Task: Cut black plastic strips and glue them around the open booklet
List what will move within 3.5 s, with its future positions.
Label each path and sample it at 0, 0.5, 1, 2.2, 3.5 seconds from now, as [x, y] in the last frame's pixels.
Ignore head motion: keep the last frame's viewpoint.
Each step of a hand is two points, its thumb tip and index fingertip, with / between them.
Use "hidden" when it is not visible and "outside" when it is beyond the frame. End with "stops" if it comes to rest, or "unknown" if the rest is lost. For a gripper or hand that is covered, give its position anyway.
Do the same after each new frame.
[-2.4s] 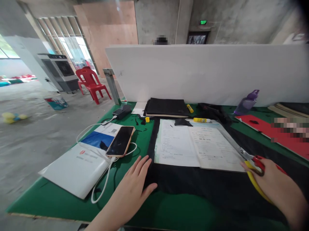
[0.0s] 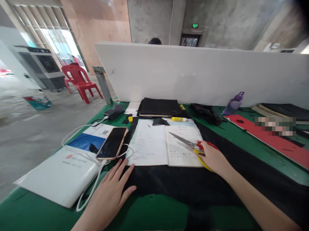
scissors with red and yellow handles: [195, 147] [195, 146] [216, 151] [160, 157] [165, 162]
left hand: [134, 186]/[135, 165] [135, 186]/[136, 165] [147, 197]/[154, 177] [146, 175]/[146, 166] [148, 177]/[150, 170]
right hand: [198, 153]/[198, 148] [198, 152]/[199, 147] [203, 159]/[204, 159] unknown

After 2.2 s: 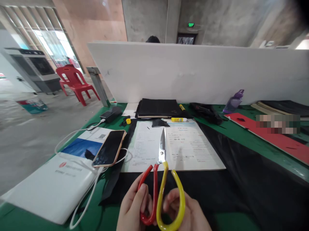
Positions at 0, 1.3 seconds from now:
scissors with red and yellow handles: [162, 162] [167, 167]

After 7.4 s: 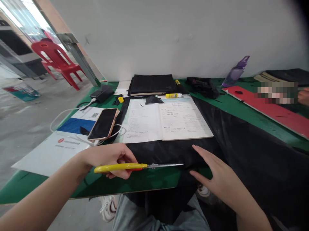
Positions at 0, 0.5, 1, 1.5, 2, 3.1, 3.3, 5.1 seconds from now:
scissors with red and yellow handles: [144, 167] [133, 173] [140, 154] [146, 137] [150, 137] [150, 140] [150, 139] hidden
left hand: [127, 180]/[138, 173] [112, 184]/[128, 173] unknown
right hand: [193, 171]/[195, 147] [193, 175]/[195, 147] [193, 179]/[190, 161] [158, 176]/[161, 182] [166, 148]/[165, 162] [167, 147]/[163, 155] [168, 147]/[164, 155] [182, 191]/[182, 187]

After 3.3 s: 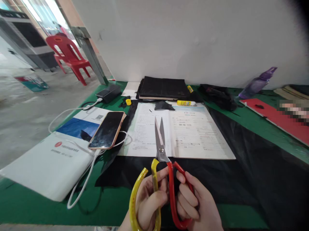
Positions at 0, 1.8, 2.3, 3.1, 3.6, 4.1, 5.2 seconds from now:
scissors with red and yellow handles: [162, 158] hidden hidden [163, 223] [183, 213] [182, 209] [187, 208]
right hand: [187, 173]/[181, 184] outside outside outside outside outside outside

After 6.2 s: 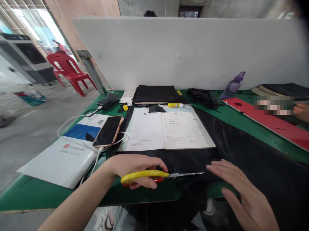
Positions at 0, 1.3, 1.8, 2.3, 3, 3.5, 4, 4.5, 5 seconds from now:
scissors with red and yellow handles: [168, 176] [156, 156] stops
left hand: [158, 192]/[167, 176] [152, 170]/[152, 175] [157, 163]/[162, 169] [157, 165]/[155, 172] [157, 164]/[157, 177] [158, 166]/[159, 175] [155, 168]/[157, 170] [156, 165]/[160, 183] unknown
right hand: [219, 188]/[210, 170] [184, 187]/[179, 183] [168, 179]/[169, 190] [167, 183]/[169, 191] [169, 185]/[168, 193] [165, 185]/[166, 192] [166, 186]/[168, 194] [167, 186]/[167, 194] [167, 186]/[170, 195]

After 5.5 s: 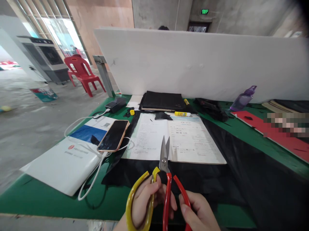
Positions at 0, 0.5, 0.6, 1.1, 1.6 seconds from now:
left hand: [163, 179]/[165, 194] [163, 183]/[159, 193] [163, 183]/[160, 192] [163, 186]/[160, 193] [163, 183]/[161, 190]
right hand: [176, 205]/[178, 215] [183, 204]/[188, 215] [186, 203]/[187, 215] [194, 200]/[184, 213] [196, 198]/[195, 220]

